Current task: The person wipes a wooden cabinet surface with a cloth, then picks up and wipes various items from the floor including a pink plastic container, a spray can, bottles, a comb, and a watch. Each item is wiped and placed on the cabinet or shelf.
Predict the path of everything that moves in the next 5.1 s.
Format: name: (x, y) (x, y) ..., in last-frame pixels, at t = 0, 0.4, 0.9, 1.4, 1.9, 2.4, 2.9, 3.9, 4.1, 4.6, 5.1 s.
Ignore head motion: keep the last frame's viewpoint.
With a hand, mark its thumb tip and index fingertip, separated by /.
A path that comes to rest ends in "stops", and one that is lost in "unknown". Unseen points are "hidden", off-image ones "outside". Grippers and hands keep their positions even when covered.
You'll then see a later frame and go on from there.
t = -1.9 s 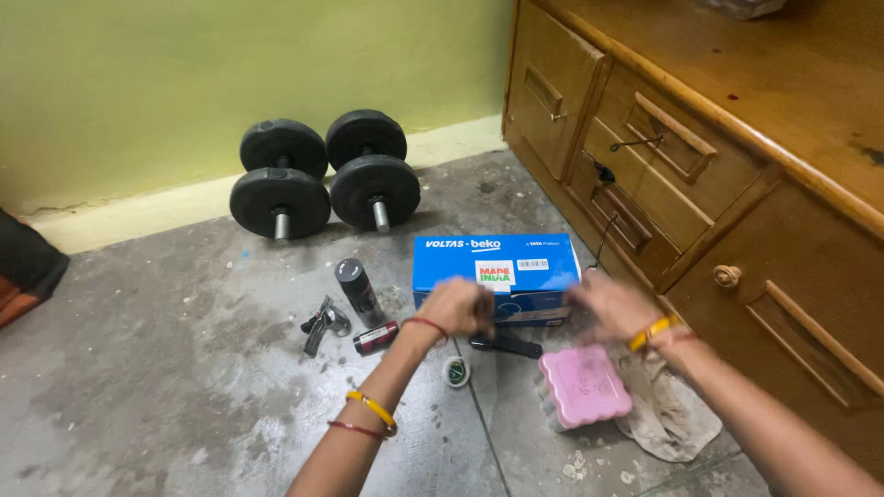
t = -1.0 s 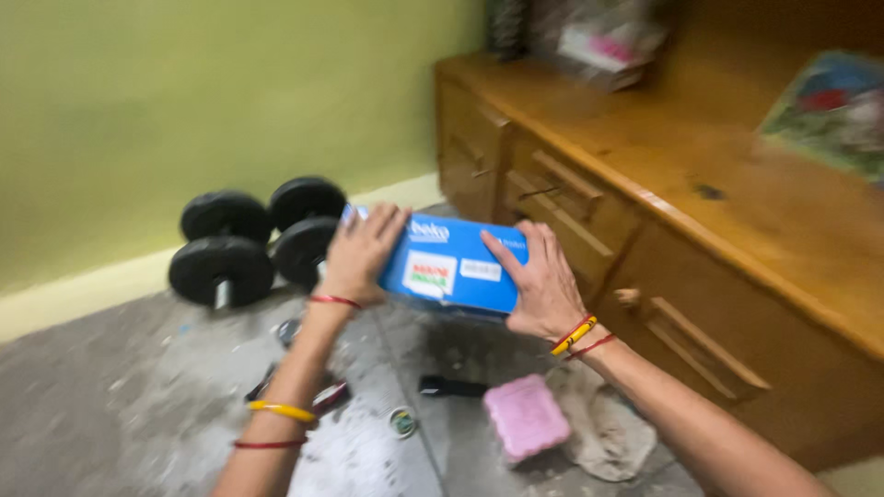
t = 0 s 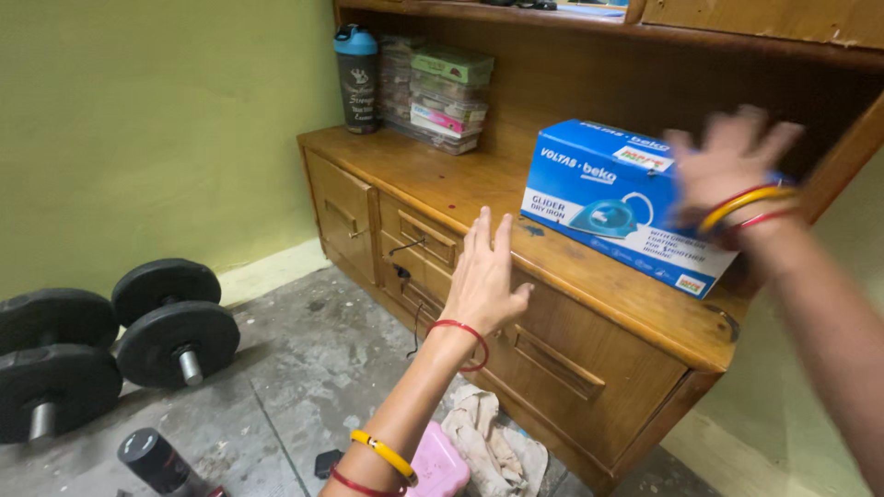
blue iron box: (628, 204) (649, 202) (667, 200) (656, 194) (657, 201) (578, 183) stops
pink-lidded plastic container: (437, 463) (437, 463) (437, 463) (437, 463) (437, 463) (437, 463) (420, 464) (401, 332) (395, 320) (385, 329) (390, 369)
off-white cloth: (495, 445) (495, 445) (495, 445) (495, 445) (495, 445) (495, 445) (495, 445) (495, 445) (495, 445) (465, 432) (380, 337)
left hand: (527, 289)/(502, 212) (547, 295)/(522, 218) (545, 303)/(523, 231) (545, 309)/(525, 233) (545, 315)/(526, 240) (418, 272)/(459, 301) (352, 337)/(375, 355) (390, 324)/(351, 323) (369, 310)/(351, 321) (341, 317)/(364, 325) (375, 348)/(378, 350)
right hand: (670, 226)/(679, 131) (611, 190)/(588, 139) (645, 189)/(613, 139) (603, 227)/(570, 210) (644, 231)/(598, 199) (456, 364)/(433, 310) (394, 496)/(398, 405) (378, 359)/(412, 269) (383, 327)/(412, 270) (460, 424)/(465, 391) (378, 321)/(391, 307)

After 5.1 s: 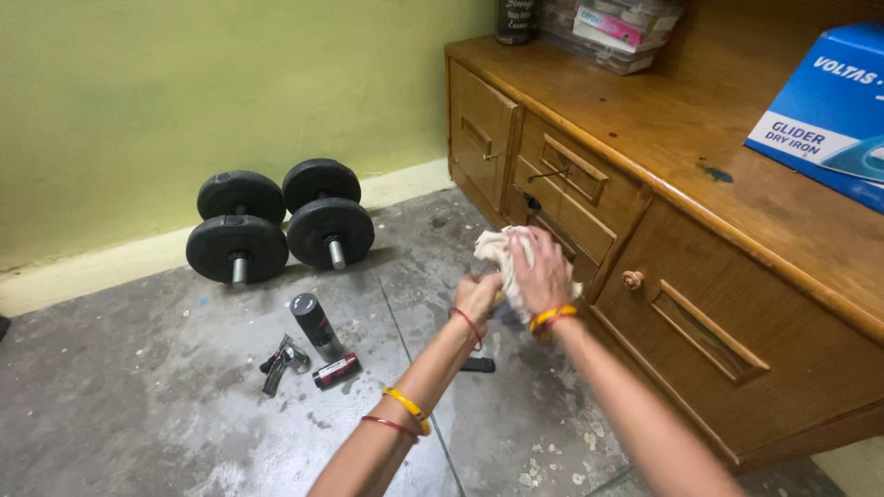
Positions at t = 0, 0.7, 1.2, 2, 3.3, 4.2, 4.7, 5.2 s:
pink-lidded plastic container: (508, 297) (493, 236) (508, 219) (537, 196) (749, 146) outside outside hidden
off-white cloth: (514, 262) (541, 236) (557, 231) (571, 224) (538, 353) stops
left hand: (505, 272)/(505, 276) (476, 229)/(481, 252) (509, 227)/(515, 216) (533, 196)/(525, 183) (638, 129)/(659, 129) (825, 107)/(836, 113) (783, 118)/(799, 126) (575, 177)/(536, 170)
right hand: (513, 247)/(526, 236) (527, 225)/(559, 215) (549, 205)/(541, 196) (574, 200)/(566, 195) (672, 222)/(839, 107) outside outside (602, 203)/(577, 158)

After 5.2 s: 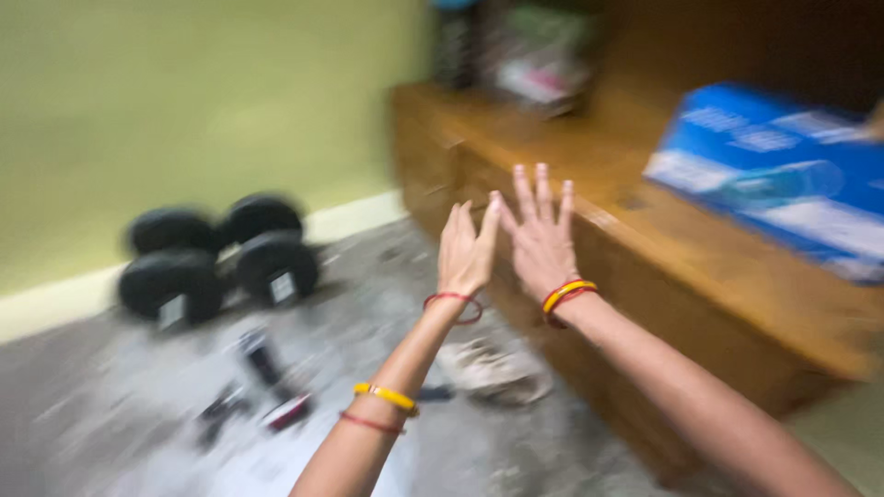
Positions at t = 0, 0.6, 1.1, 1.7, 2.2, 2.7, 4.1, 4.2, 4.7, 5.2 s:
off-white cloth: (495, 373) (495, 373) (495, 373) (495, 373) (472, 335) (429, 284) (387, 275) (390, 262) (389, 259) (410, 336)
black and silver spray can: (260, 362) (260, 362) (287, 310) (382, 278) (394, 301) (387, 309) (354, 274) (350, 260) (351, 256) (368, 260)
left hand: (496, 207)/(464, 202) (248, 358)/(227, 330) (302, 305)/(275, 284) (415, 307)/(403, 257) (410, 319)/(403, 291) (415, 324)/(418, 293) (341, 220)/(341, 227) (342, 218)/(342, 223) (338, 207)/(340, 213) (392, 251)/(390, 235)
right hand: (522, 230)/(497, 191) (295, 338)/(285, 307) (298, 338)/(312, 297) (391, 322)/(383, 296) (479, 340)/(494, 312) (423, 251)/(428, 269) (368, 330)/(367, 297) (385, 312)/(386, 282) (375, 313)/(377, 274) (383, 339)/(384, 304)

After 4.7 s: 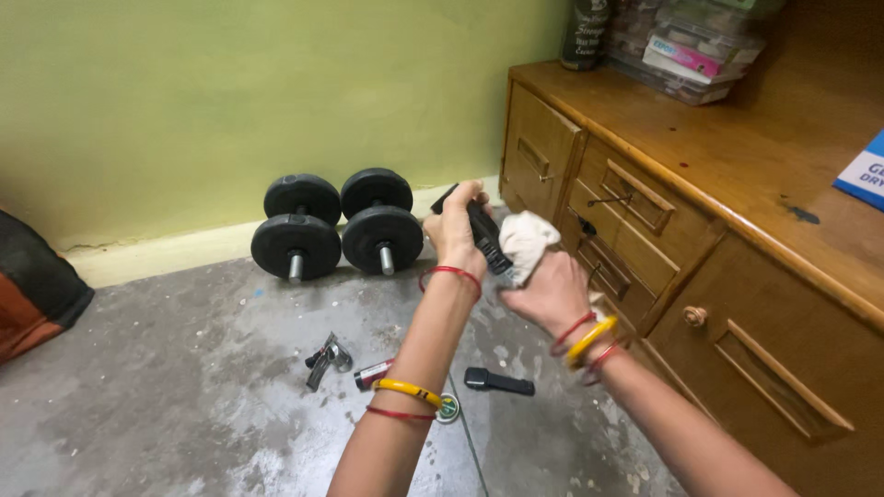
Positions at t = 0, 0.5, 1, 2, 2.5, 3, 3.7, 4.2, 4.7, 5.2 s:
off-white cloth: (528, 243) (539, 325) (540, 241) (595, 293) (630, 197) (595, 407) stops
black and silver spray can: (483, 235) (515, 243) (496, 211) (545, 214) (566, 261) (620, 233) (653, 257) (656, 224) (598, 227) (632, 191)
left hand: (473, 184)/(473, 190) (532, 235)/(531, 219) (512, 181)/(495, 184) (565, 217)/(560, 196) (610, 262)/(604, 157) (674, 239)/(651, 205) (704, 298)/(687, 269) (730, 226)/(690, 216) (551, 132)/(545, 150) (604, 175)/(647, 190)
right hand: (496, 294)/(502, 256) (503, 321)/(503, 286) (513, 276)/(522, 234) (573, 254)/(571, 273) (640, 192)/(607, 198) (594, 294)/(592, 230) (605, 294)/(605, 267) (614, 231)/(627, 218) (604, 280)/(615, 243) (681, 224)/(617, 251)

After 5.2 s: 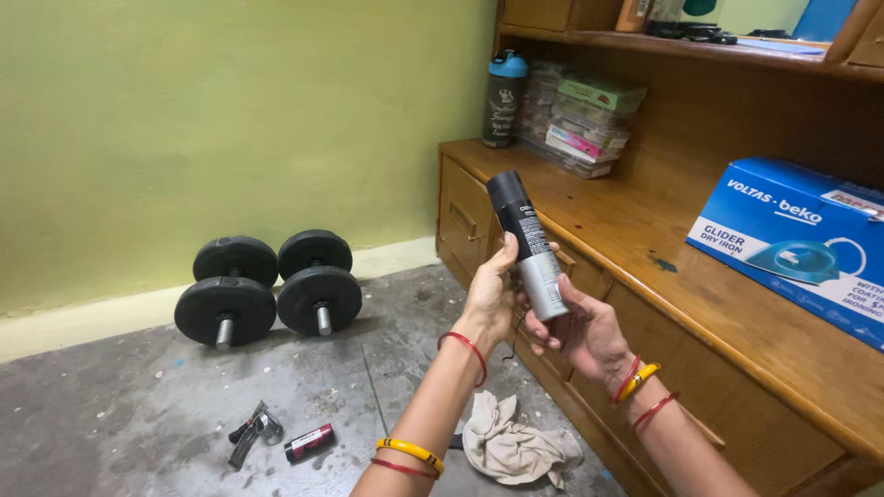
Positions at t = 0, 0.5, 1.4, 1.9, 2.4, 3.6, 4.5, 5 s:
black and silver spray can: (526, 246) (634, 175) (681, 186) (697, 168) (693, 168) (703, 165) stops
comb and wristwatch bunch: (732, 39) (732, 39) (732, 39) (732, 39) (732, 39) (732, 39) (707, 35) (710, 211)
left hand: (509, 233)/(545, 245) (589, 229)/(583, 213) (614, 292)/(631, 257) (610, 288)/(632, 251) (610, 289)/(631, 255) (617, 175)/(621, 117) (642, 180)/(641, 157) (637, 222)/(630, 208)
right hand: (570, 271)/(525, 297) (599, 228)/(637, 216) (649, 252)/(642, 221) (661, 222)/(657, 203) (659, 219)/(654, 200) (687, 70)/(716, 1) (722, 44)/(717, 26) (745, 214)/(742, 209)

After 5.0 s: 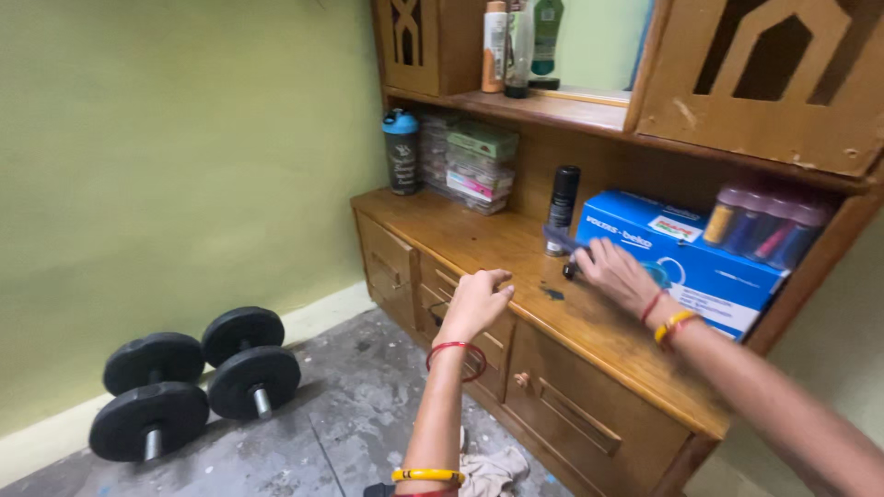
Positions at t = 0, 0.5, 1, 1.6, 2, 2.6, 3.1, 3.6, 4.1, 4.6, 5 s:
off-white cloth: (486, 469) (486, 469) (486, 469) (351, 296) (445, 112) (571, 87) (576, 90) (567, 73) (566, 65) (511, 64) (467, 74)
comb and wristwatch bunch: (573, 258) (602, 302) (596, 294) (596, 294) (596, 294) (596, 294) (596, 294) (596, 294) hidden hidden hidden
white and orange bottle: (493, 48) (493, 48) (493, 48) (493, 48) (493, 48) (493, 48) (493, 48) (493, 48) (480, 37) (377, 72) (362, 158)
clear bottle with green cap: (518, 46) (518, 46) (518, 46) (518, 46) (518, 46) (518, 46) (518, 46) (518, 46) (504, 18) (413, 42) (396, 131)
left hand: (511, 288)/(506, 273) (513, 292)/(506, 266) (463, 309)/(469, 270) (380, 230)/(412, 220) (359, 208)/(394, 184) (422, 212)/(436, 210) (492, 167)/(513, 174) (520, 83)/(481, 77) (510, 73)/(479, 66) (425, 93)/(391, 71) (413, 174)/(391, 161)
right hand: (594, 263)/(591, 258) (607, 331)/(608, 294) (471, 468)/(460, 455) (420, 268)/(414, 232) (499, 134)/(492, 94) (523, 102)/(573, 87) (549, 140)/(562, 112) (529, 92)/(565, 81) (520, 102)/(541, 88) (458, 128)/(489, 83) (448, 121)/(454, 105)

